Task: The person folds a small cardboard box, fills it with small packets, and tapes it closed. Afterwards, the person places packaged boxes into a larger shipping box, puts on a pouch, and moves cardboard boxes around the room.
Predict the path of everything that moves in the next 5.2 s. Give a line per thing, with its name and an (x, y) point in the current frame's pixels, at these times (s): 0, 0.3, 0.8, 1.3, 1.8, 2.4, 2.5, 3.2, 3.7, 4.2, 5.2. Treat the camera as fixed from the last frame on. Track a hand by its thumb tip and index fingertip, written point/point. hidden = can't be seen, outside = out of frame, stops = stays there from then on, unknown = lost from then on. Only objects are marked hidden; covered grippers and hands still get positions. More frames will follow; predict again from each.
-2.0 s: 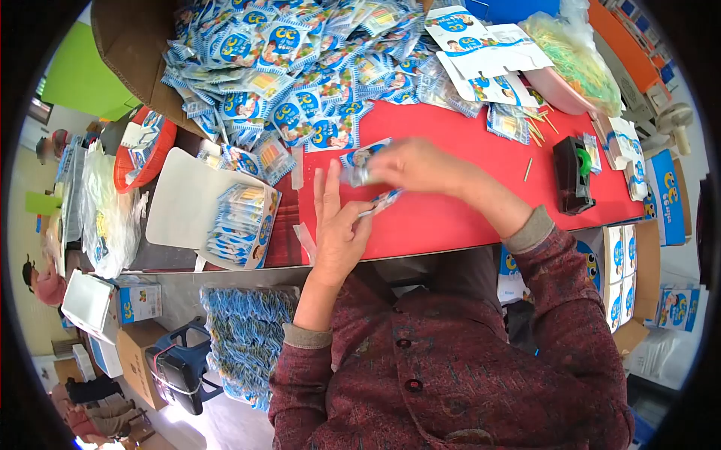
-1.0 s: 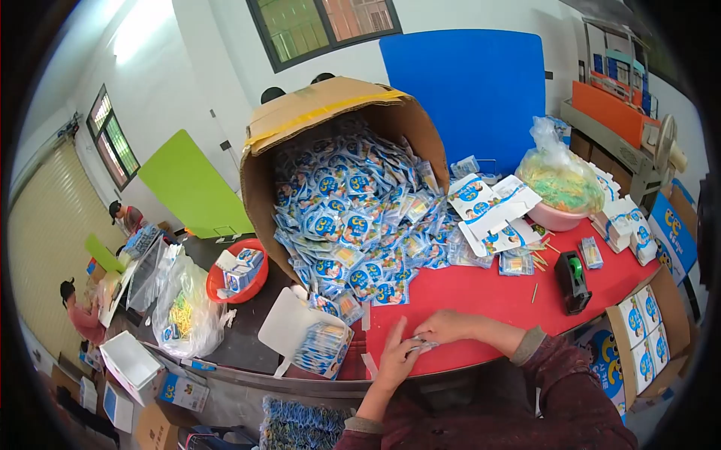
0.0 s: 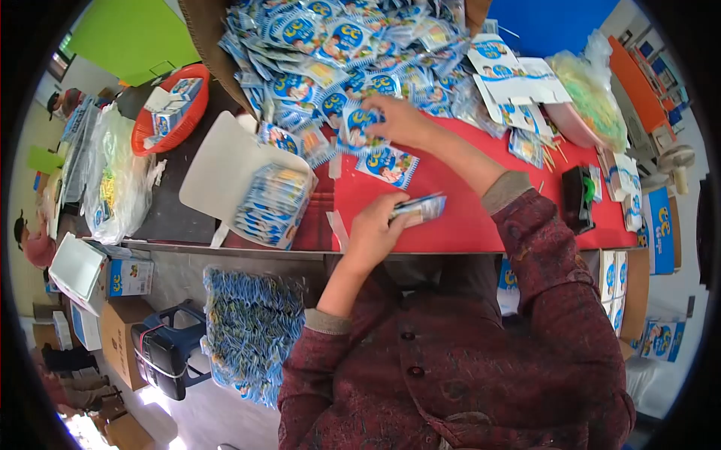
stack of blue snack packets: (418, 209) (419, 212) (423, 217) (423, 221) (413, 220) (423, 220) (423, 223) (424, 228) (425, 224) (419, 220) (418, 217)
blue snack packet: (360, 126) (420, 138) (444, 141) (425, 155) (405, 212) hidden hidden hidden hidden hidden hidden
blue snack packet: hidden hidden (445, 172) (445, 172) (445, 172) (427, 159) (429, 159) (426, 215) hidden hidden hidden
blue snack packet: hidden hidden hidden hidden (451, 156) (451, 156) (451, 156) (451, 156) (438, 141) hidden hidden
left hand: (403, 217)/(404, 198) (409, 217)/(407, 203) (411, 220)/(411, 208) (411, 225)/(414, 214) (407, 220)/(413, 213) (410, 225)/(411, 209) (409, 228)/(414, 213) (408, 220)/(414, 209) (413, 233)/(413, 213) (406, 229)/(399, 197) (407, 233)/(401, 202)
right hand: (368, 132)/(362, 106) (430, 135)/(433, 131) (450, 128)/(444, 123) (440, 150)/(432, 142) (412, 209)/(408, 201) (421, 164)/(427, 143) (424, 168)/(427, 148) (413, 212)/(415, 212) (444, 154)/(443, 136) (406, 190)/(406, 188) (383, 126)/(378, 108)

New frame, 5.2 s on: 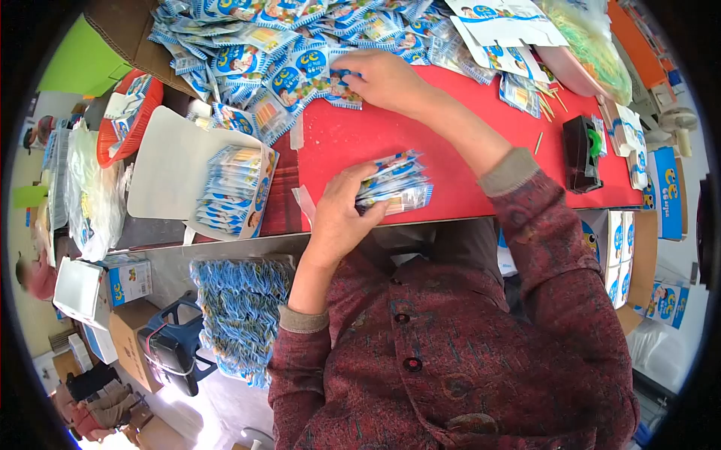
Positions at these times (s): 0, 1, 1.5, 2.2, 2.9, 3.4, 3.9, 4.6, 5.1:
blue snack packet: (345, 79) (386, 165) hidden hidden hidden hidden hidden hidden hidden
blue snack packet: (312, 67) (312, 67) (373, 82) (382, 160) hidden hidden hidden hidden hidden
blue snack packet: hidden (382, 89) (396, 102) (415, 102) (409, 101) (381, 146) (389, 148) hidden hidden
blue snack packet: hidden hidden (351, 112) (351, 112) (351, 112) (351, 112) (337, 115) (377, 154) hidden
left hand: (383, 203)/(371, 169) (383, 193)/(363, 155) (384, 204)/(370, 166) (386, 205)/(371, 170) (385, 203)/(370, 161) (384, 204)/(371, 166) (384, 204)/(367, 166) (385, 194)/(355, 143) (382, 203)/(367, 156)
right hand: (342, 82)/(334, 63) (393, 150)/(383, 151) (384, 87)/(391, 80) (383, 149)/(387, 145) (412, 108)/(410, 86) (392, 150)/(372, 125) (351, 111)/(343, 92) (391, 150)/(384, 143) (322, 70)/(332, 53)

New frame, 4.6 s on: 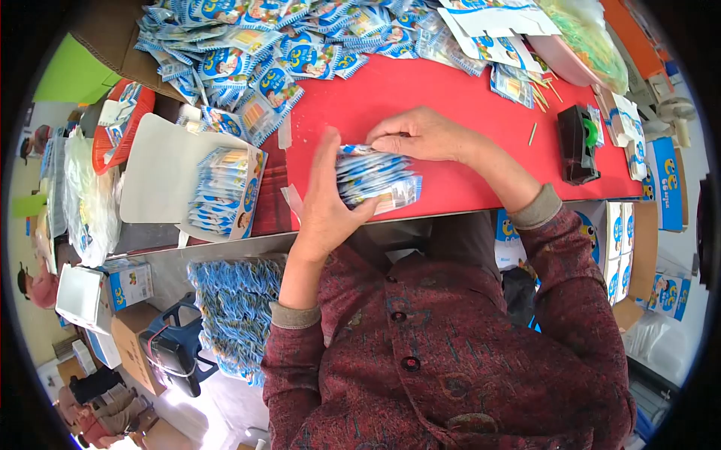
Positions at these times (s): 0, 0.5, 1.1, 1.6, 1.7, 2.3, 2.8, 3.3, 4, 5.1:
stack of blue snack packets: (377, 180) (379, 174) (361, 183) (370, 189) (380, 181) (381, 179) (377, 179) (377, 172) (376, 173) (370, 178)
blue snack packet: (277, 88) (277, 88) hidden hidden hidden (273, 84) (354, 143) hidden hidden hidden
blue snack packet: hidden hidden hidden hidden hidden hidden hidden (368, 21) (362, 128) hidden
left hand: (372, 190)/(339, 140) (370, 200)/(352, 153) (370, 196)/(334, 141) (370, 199)/(360, 145) (376, 200)/(366, 150) (373, 201)/(358, 149) (368, 199)/(344, 143) (377, 200)/(338, 132) (376, 198)/(341, 128) (345, 220)/(300, 168)
right hand: (376, 146)/(370, 139) (308, 68)/(318, 50) (365, 151)/(377, 155) (375, 155)/(376, 155) (381, 136)/(373, 139) (274, 97)/(288, 70) (362, 147)/(361, 141) (367, 24)/(379, 12) (390, 122)/(364, 117) (378, 197)/(354, 142)

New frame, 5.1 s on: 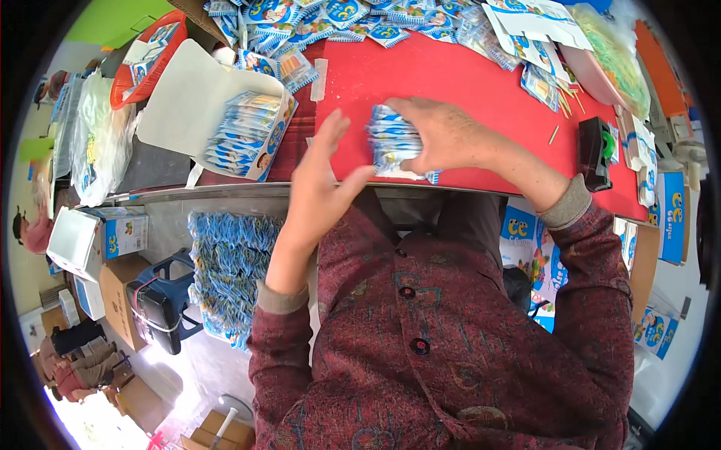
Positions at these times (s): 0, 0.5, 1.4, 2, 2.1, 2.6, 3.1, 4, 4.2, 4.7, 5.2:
small white and blue cardboard box: (240, 132) (240, 132) (240, 132) (237, 130) (247, 124) (255, 120) (253, 119) (407, 89) (409, 93) stops
stack of blue snack packets: (398, 142) (386, 148) (394, 118) (219, 101) (227, 103) (245, 114) (410, 95) stops
left hand: (373, 171)/(338, 113) outside (390, 168)/(378, 167) (195, 149)/(181, 138) (211, 148)/(209, 129) (201, 136)/(212, 120) (199, 146)/(211, 123) (354, 84)/(342, 64) (373, 93)/(362, 68) (376, 100)/(372, 61) (357, 88)/(362, 62)
right hand: (405, 159)/(391, 102) (397, 180)/(384, 104) (388, 151)/(388, 90) (230, 126)/(221, 67) (246, 117)/(225, 68) (242, 154)/(233, 101) (273, 71)/(272, 69) (476, 92)/(480, 61) (439, 104)/(444, 79) (420, 93)/(438, 62) (380, 108)/(371, 88)

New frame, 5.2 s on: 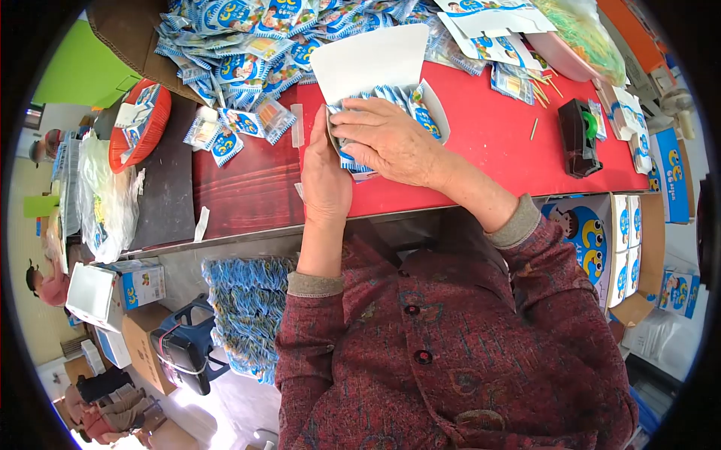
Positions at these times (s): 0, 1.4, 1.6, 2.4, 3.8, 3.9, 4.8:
small white and blue cardboard box: (381, 126) (380, 132) (386, 139) (393, 149) (387, 144) (387, 144) (394, 145)
left hand: (326, 134)/(329, 106) (343, 118)/(337, 106) (356, 126)/(355, 119) (383, 182)/(407, 162) (366, 186)/(372, 153) (370, 187)/(377, 154) (375, 193)/(378, 181)
right hand: (350, 149)/(338, 132) (407, 91)/(401, 85) (417, 101)/(413, 95) (444, 167)/(418, 146) (429, 174)/(414, 137) (432, 175)/(417, 139) (458, 169)/(458, 164)

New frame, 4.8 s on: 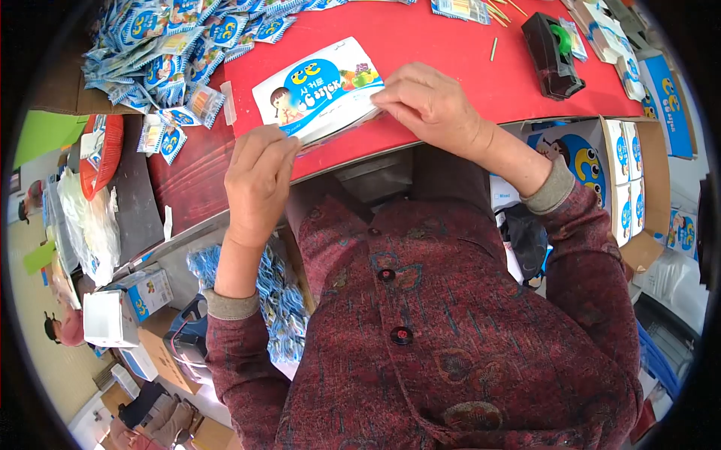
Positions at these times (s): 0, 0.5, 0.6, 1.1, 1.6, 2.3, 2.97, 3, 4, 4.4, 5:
small white and blue cardboard box: (320, 96) (317, 90) (316, 85) (334, 68) (336, 69) (339, 71) (343, 72) (344, 72) (319, 71) stops
strip of clear tape: hidden hidden hidden hidden (577, 58) (597, 64) (577, 93) (575, 92) (333, 88) (341, 83) hidden
left hand: (295, 152)/(292, 138) (337, 137)/(329, 127) (335, 134)/(330, 126) (347, 100)/(345, 92) unknown
right hand: (387, 103)/(384, 97) (371, 112)/(362, 100) (370, 108)/(364, 101) (582, 41)/(582, 39) (581, 58)/(578, 67) (606, 66)/(600, 74) (581, 95)/(577, 100) (580, 95)/(576, 99) (340, 91)/(336, 90) (343, 96)/(341, 58) (392, 92)/(412, 33)

